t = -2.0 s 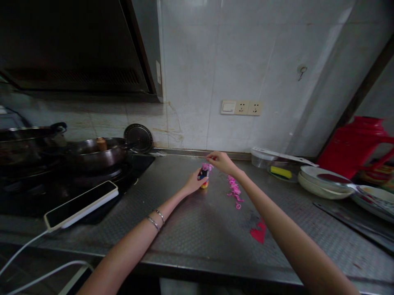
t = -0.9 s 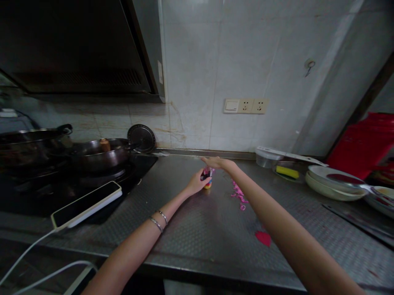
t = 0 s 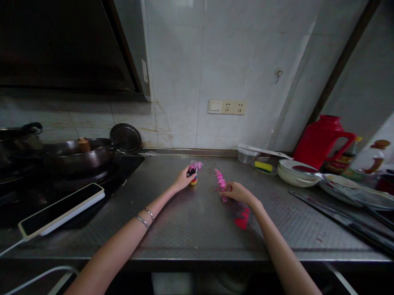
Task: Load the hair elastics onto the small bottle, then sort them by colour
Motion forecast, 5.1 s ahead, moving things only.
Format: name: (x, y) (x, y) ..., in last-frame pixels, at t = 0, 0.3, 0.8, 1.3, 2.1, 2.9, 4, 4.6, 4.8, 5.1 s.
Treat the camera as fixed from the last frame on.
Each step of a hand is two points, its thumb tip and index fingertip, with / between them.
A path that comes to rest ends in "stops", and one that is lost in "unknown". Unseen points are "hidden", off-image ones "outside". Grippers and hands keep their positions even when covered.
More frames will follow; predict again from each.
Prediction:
bunch of pink hair elastics: (224, 197) (223, 199) (224, 191) (224, 191) (222, 186) (223, 176) (196, 161) hidden hidden hidden
right hand: (222, 194)/(226, 193) (223, 200)/(226, 197) (229, 192)/(223, 188) (227, 196)/(223, 185) (226, 187)/(223, 187) (225, 178)/(223, 178) (199, 160)/(195, 162) (197, 160)/(196, 162) (194, 160)/(198, 165) (191, 160)/(195, 165)

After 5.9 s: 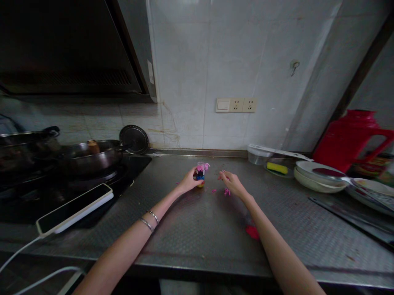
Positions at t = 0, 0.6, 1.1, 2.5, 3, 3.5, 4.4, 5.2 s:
pink hair elastic: (178, 182) (178, 182) (179, 184) (197, 162) hidden hidden hidden hidden
pink hair elastic: (214, 191) (214, 191) (212, 191) (208, 189) (209, 190) (208, 193) (211, 173) (205, 161)
left hand: (204, 182)/(202, 169) (181, 177)/(181, 175) (180, 184)/(180, 184) (204, 172)/(199, 160) (205, 181)/(201, 172) (204, 183)/(202, 177) stops
right hand: (221, 173)/(218, 180) (217, 189)/(213, 187) (218, 190)/(211, 191) (208, 189)/(209, 190) (211, 188)/(210, 190) (210, 192)/(211, 192) (215, 175)/(213, 171) (210, 163)/(204, 161)

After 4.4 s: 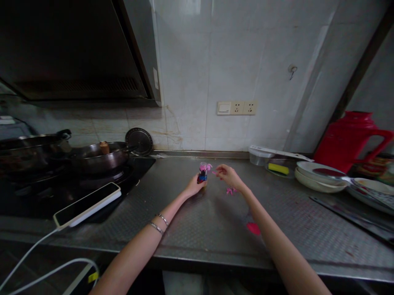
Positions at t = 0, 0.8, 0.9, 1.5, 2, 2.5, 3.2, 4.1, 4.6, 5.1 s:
pink hair elastic: (214, 172) (207, 160) hidden hidden hidden hidden hidden hidden hidden hidden
bunch of pink hair elastics: (230, 191) (230, 191) (230, 191) (230, 188) (230, 189) (225, 177) (204, 162) hidden hidden hidden
right hand: (217, 174)/(215, 171) (213, 163)/(207, 161) (218, 166)/(213, 165) (229, 192)/(228, 191) (232, 191)/(229, 192) (228, 179)/(225, 179) (206, 162)/(202, 162) (192, 157)/(200, 167) (198, 153)/(203, 167) (235, 177)/(232, 174)

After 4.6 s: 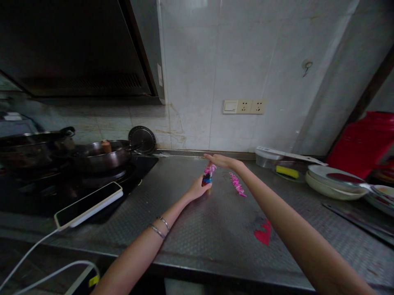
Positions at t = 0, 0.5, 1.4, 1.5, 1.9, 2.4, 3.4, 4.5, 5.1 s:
bunch of pink hair elastics: (241, 192) (241, 192) (238, 183) (237, 183) (237, 181) (237, 180) (209, 163) (209, 162) hidden
right hand: (203, 154)/(208, 168) (242, 180)/(238, 177) (241, 188)/(238, 182) (240, 187)/(237, 180) (239, 187)/(238, 185) (239, 186)/(238, 186) (210, 164)/(210, 163) (212, 166)/(211, 165) (216, 157)/(211, 156)

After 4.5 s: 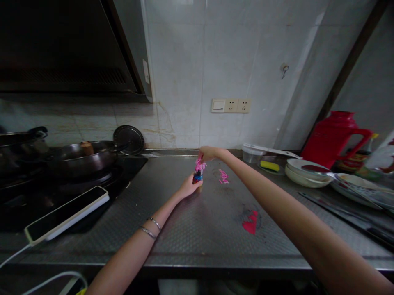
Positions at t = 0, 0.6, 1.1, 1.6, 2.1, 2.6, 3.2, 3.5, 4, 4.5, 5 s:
right hand: (202, 164)/(201, 163) (205, 155)/(200, 154) (201, 160)/(201, 165) (193, 161)/(196, 165) (199, 152)/(201, 159) (226, 179)/(225, 181) (221, 181)/(215, 176) (227, 179)/(222, 178) (225, 181)/(220, 172) (224, 179)/(221, 172) (226, 180)/(224, 180)

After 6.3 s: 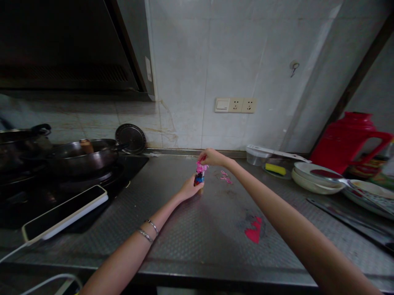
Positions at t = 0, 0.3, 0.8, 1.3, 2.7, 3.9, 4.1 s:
pink hair elastic: hidden hidden hidden (210, 176) (210, 177) (202, 163) hidden
right hand: (203, 163)/(198, 163) (203, 164)/(200, 164) (203, 164)/(202, 165) (193, 159)/(200, 167) (213, 179)/(209, 177) (205, 163)/(201, 163) (218, 162)/(214, 160)

